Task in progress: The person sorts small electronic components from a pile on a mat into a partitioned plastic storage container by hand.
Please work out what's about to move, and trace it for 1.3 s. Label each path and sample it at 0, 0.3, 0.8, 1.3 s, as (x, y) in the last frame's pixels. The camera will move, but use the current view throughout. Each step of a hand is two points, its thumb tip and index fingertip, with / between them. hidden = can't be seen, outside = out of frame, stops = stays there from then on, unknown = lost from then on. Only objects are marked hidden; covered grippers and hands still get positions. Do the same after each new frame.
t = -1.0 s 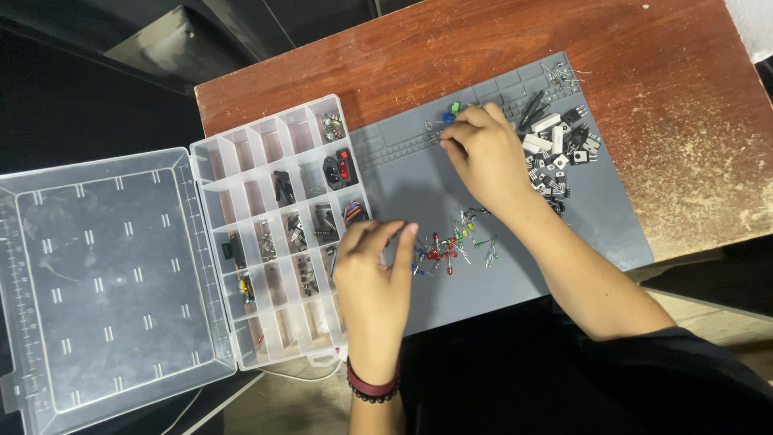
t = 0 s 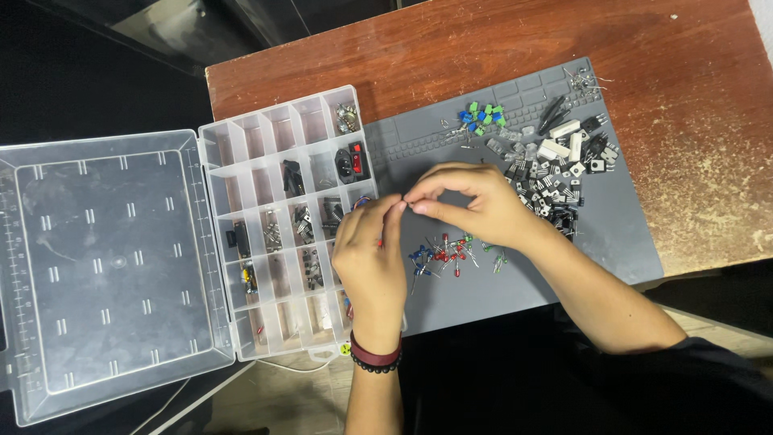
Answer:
left hand: (399, 202)/(399, 199) (402, 201)/(405, 199) (400, 202)/(401, 200) (406, 213)/(418, 205)

